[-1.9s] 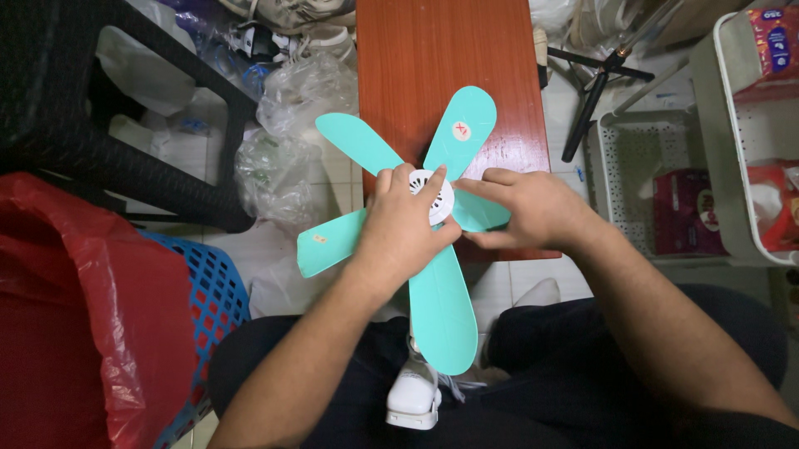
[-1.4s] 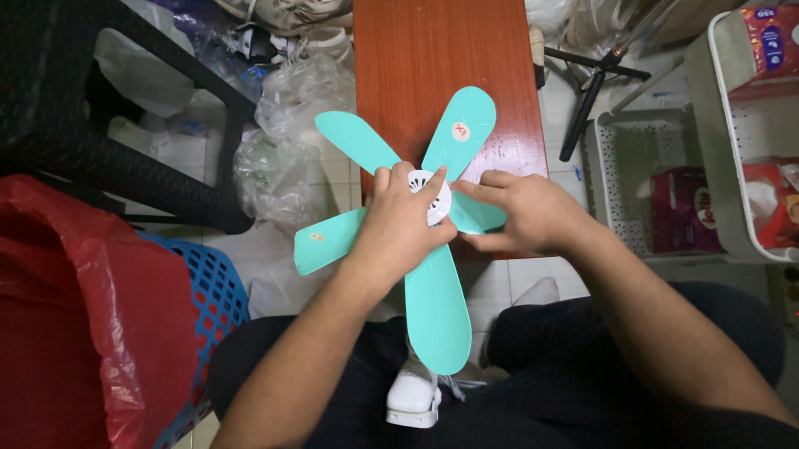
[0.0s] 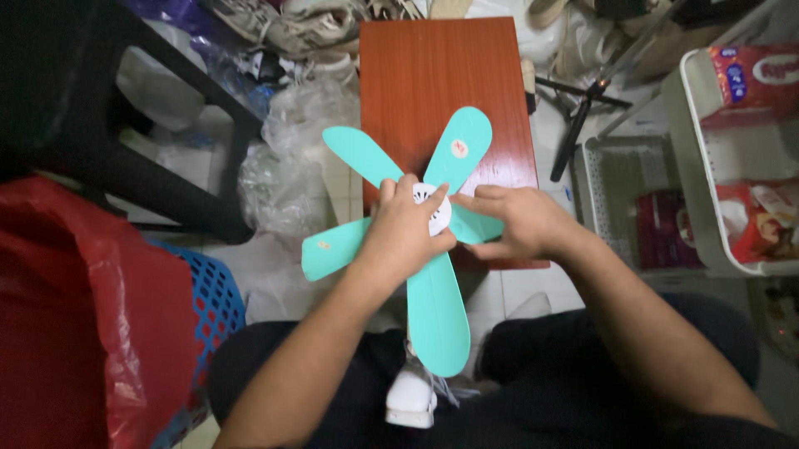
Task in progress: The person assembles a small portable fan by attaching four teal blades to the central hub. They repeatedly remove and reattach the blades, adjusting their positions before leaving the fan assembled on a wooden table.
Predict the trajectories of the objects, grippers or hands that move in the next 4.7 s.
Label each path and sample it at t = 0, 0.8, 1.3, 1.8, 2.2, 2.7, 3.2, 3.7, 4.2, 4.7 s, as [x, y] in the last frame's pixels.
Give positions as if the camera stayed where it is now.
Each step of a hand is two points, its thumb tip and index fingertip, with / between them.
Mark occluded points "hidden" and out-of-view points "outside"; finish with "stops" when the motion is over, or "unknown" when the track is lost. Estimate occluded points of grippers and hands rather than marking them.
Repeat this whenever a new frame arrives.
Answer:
plain teal fan blade: [487, 226] [509, 220] [511, 226] [497, 224] stops
teal fan blade with round sticker: [458, 150] [446, 150] [453, 154] [475, 162] [491, 188] [490, 213] [496, 214] [497, 214] [503, 212] [504, 218]
plain teal fan blade: [361, 153] [349, 150] [357, 148] [380, 141] [411, 136] [439, 141] [449, 148] stops
teal fan blade with broken tip: [335, 248] [320, 244] [320, 241] [324, 220] [329, 188] [350, 163] [361, 154] stops
teal fan blade with chevron pattern: [437, 314] [422, 311] [413, 315] [394, 315] [360, 301] [318, 262] [314, 244] stops
left hand: [446, 237]/[448, 187] [431, 234]/[432, 187] [431, 237]/[436, 192] [428, 237]/[425, 194] [414, 248]/[432, 198] [427, 253]/[430, 204] [414, 234]/[433, 194] [427, 218]/[437, 187] [425, 220]/[435, 181] [423, 217]/[430, 183]
right hand: [475, 251]/[453, 196] [482, 247]/[469, 190] [495, 217]/[480, 208] [502, 199]/[513, 180] [465, 224]/[440, 180] [459, 239]/[448, 191] [461, 243]/[449, 191] [463, 242]/[454, 190] [447, 241]/[446, 196] [453, 244]/[450, 199]

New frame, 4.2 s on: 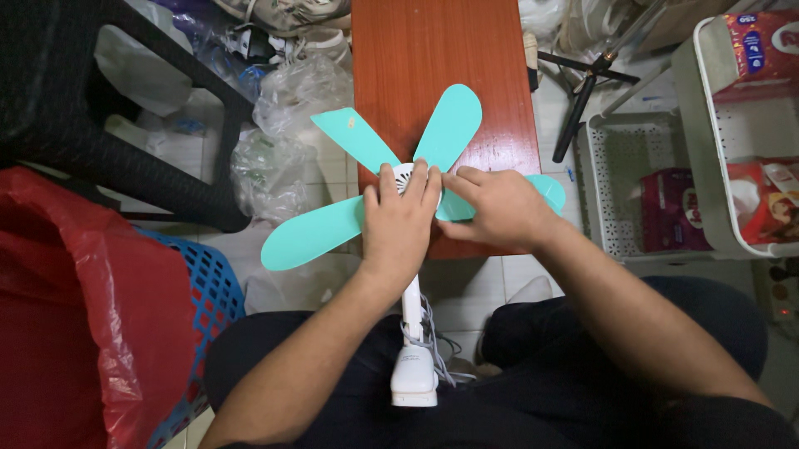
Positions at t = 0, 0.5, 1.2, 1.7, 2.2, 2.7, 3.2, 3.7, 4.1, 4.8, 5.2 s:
teal fan blade with round sticker: [502, 197] [504, 203] [538, 184] [499, 208] [507, 206] stops
plain teal fan blade: [449, 127] [449, 131] [446, 130] [450, 133] [459, 141] [499, 198] [498, 204] [498, 204] [501, 206] [507, 207] [553, 186]
teal fan blade with broken tip: [355, 138] [355, 141] [350, 135] [355, 134] [367, 130] [434, 131] [452, 142] [455, 146] stops
teal fan blade with chevron pattern: [312, 233] [312, 233] [303, 225] [303, 219] [300, 204] [342, 136] [361, 125] [367, 126] stops
left hand: [421, 205]/[431, 165] [420, 203]/[427, 167] [412, 207]/[425, 165] [422, 220]/[430, 169] [417, 223]/[432, 177] [410, 221]/[439, 180] [418, 215]/[434, 173] [419, 210]/[435, 173] [425, 217]/[440, 177] [415, 215]/[435, 182] [417, 222]/[427, 184]
right hand: [444, 227]/[444, 180] [451, 230]/[447, 183] [502, 188]/[489, 177] [483, 205]/[465, 189] [496, 185]/[496, 176] [451, 225]/[452, 176] [436, 229]/[444, 181] [438, 234]/[446, 182] [441, 236]/[451, 182] [457, 243]/[452, 189] [516, 184]/[506, 172]

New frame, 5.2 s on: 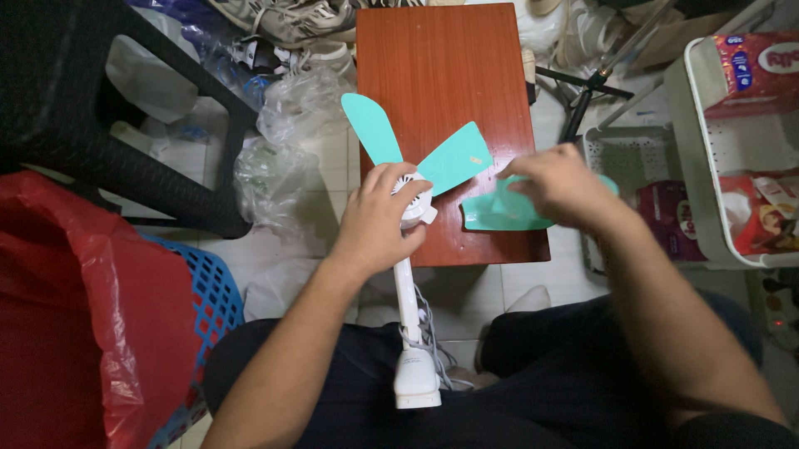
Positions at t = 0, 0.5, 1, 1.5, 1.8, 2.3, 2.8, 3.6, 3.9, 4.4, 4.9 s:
plain teal fan blade: [549, 192] [510, 205] [498, 213] hidden hidden hidden hidden hidden hidden hidden hidden
teal fan blade with broken tip: [454, 158] [456, 159] [458, 159] [463, 199] [458, 209] [452, 217] [466, 210] [495, 213] [495, 211] [489, 219] hidden
teal fan blade with chevron pattern: [372, 130] [374, 129] [375, 129] [418, 134] [429, 138] [444, 147] [446, 148] [451, 146] [452, 146] [468, 179] [494, 211]
left hand: [418, 227]/[427, 190] [414, 229]/[426, 190] [412, 230]/[425, 191] [399, 239]/[421, 205] [398, 238]/[416, 177] [410, 230]/[429, 187] [405, 230]/[424, 186] [416, 233]/[422, 187] [420, 234]/[424, 187] [417, 242]/[430, 205] [409, 237]/[425, 180]
right hand: [514, 190]/[504, 178] [480, 209]/[466, 197] [484, 207]/[473, 192] [457, 226]/[449, 169] [437, 236]/[437, 185] [437, 241]/[430, 189] [452, 232]/[444, 180] [486, 206]/[479, 196] [487, 206]/[479, 193] [466, 208]/[461, 166] [439, 238]/[440, 186]

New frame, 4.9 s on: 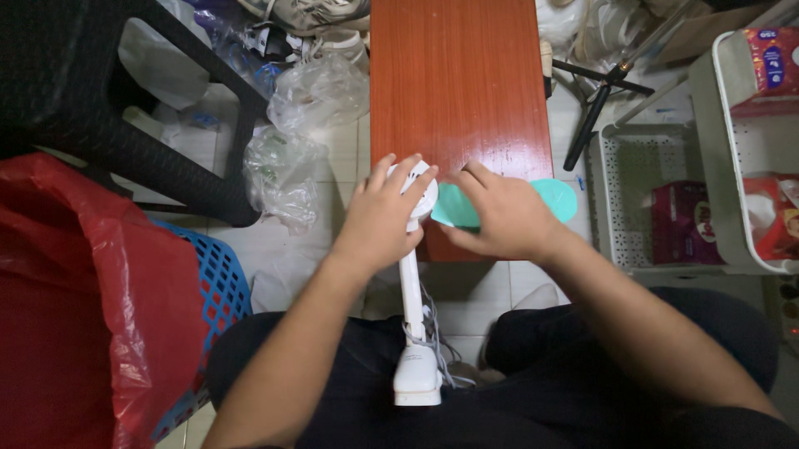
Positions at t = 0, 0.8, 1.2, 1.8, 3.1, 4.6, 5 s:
teal fan blade with chevron pattern: [503, 205] [499, 208] [498, 207] [497, 207] [520, 203] [514, 205] [503, 152]
left hand: [416, 229]/[434, 171] [418, 215]/[439, 179] [419, 213]/[440, 175] [425, 208]/[443, 179] [419, 223]/[442, 179] stops
right hand: [447, 231]/[449, 178] [433, 238]/[443, 181] [430, 241]/[449, 185] [429, 241]/[450, 184] [499, 231]/[468, 189] [519, 223]/[509, 186] [525, 159]/[505, 139]

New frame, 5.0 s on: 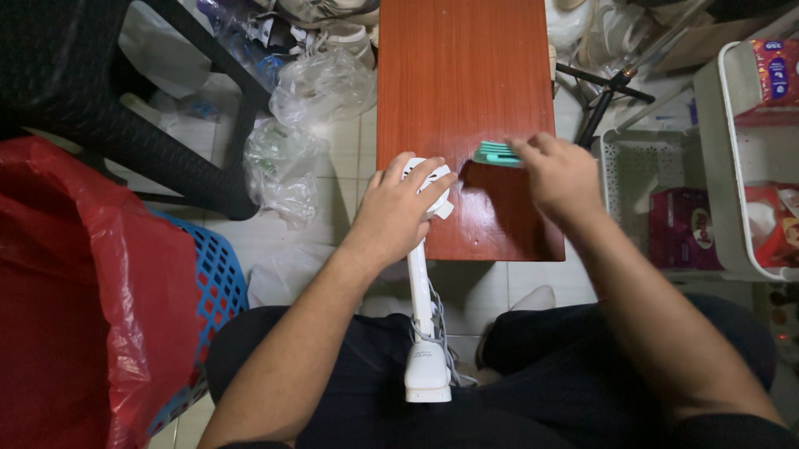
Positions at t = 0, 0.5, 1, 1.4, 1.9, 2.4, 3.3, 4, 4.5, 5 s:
white clip fan body: [417, 253] [417, 253] [418, 254] [418, 255] [417, 255] [418, 254] [429, 249] [444, 252] [435, 254] [426, 269]
teal fan blade with chevron pattern: [512, 153] [512, 166] [510, 167] [505, 161] [515, 149] [523, 142] [542, 159] stops
left hand: [425, 221]/[453, 177] [424, 223]/[453, 177] [426, 224]/[453, 178] [423, 222]/[452, 179] [426, 223]/[452, 177] [424, 224]/[454, 178] [442, 216]/[453, 157] [446, 215]/[447, 156] [441, 234]/[434, 138] [451, 254]/[445, 178]
right hand: [530, 162]/[511, 142] [514, 195]/[486, 163] [504, 208]/[495, 157] [492, 176]/[486, 145] [500, 162]/[509, 134] [503, 151]/[519, 126] [429, 285]/[412, 259] [436, 277]/[426, 254] [427, 280]/[420, 252] [418, 293]/[414, 269]

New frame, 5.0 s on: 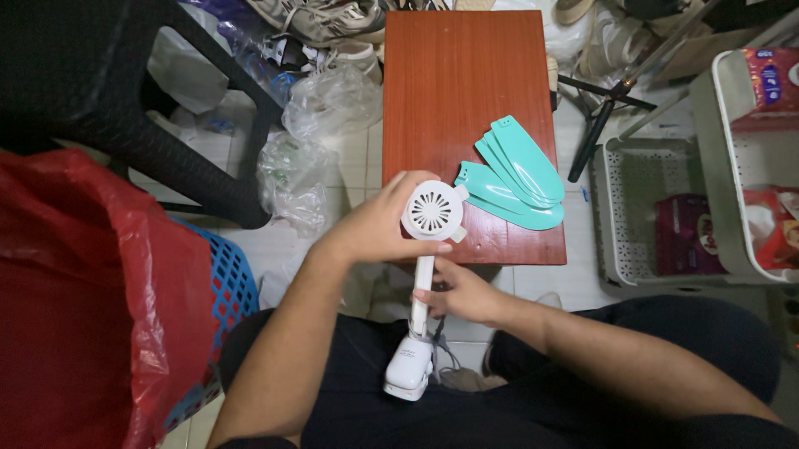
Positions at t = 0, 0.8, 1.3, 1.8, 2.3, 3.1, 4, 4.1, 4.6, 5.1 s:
white clip fan body: [424, 268] [415, 256] [422, 262] [417, 259] [422, 249] stops
teal fan blade with chevron pattern: [528, 160] [528, 160] [528, 160] [528, 160] [523, 147] [523, 145] [571, 112] [566, 113] [530, 143] [519, 193]
left hand: [445, 252]/[439, 180] [440, 225]/[433, 169] [449, 234]/[446, 178] [442, 226]/[436, 177] [445, 222]/[442, 172] [453, 223]/[438, 191] [446, 223]/[450, 185] [446, 223]/[451, 184] [438, 201]/[449, 172] [438, 195]/[437, 168]
right hand: [418, 293]/[415, 271] [411, 284]/[407, 287] [414, 289]/[416, 291] [407, 301]/[410, 299] [523, 170]/[543, 157] [520, 177]/[543, 147] [589, 112]/[516, 125] [572, 119]/[512, 125] [528, 181]/[526, 167] [515, 197]/[506, 174]

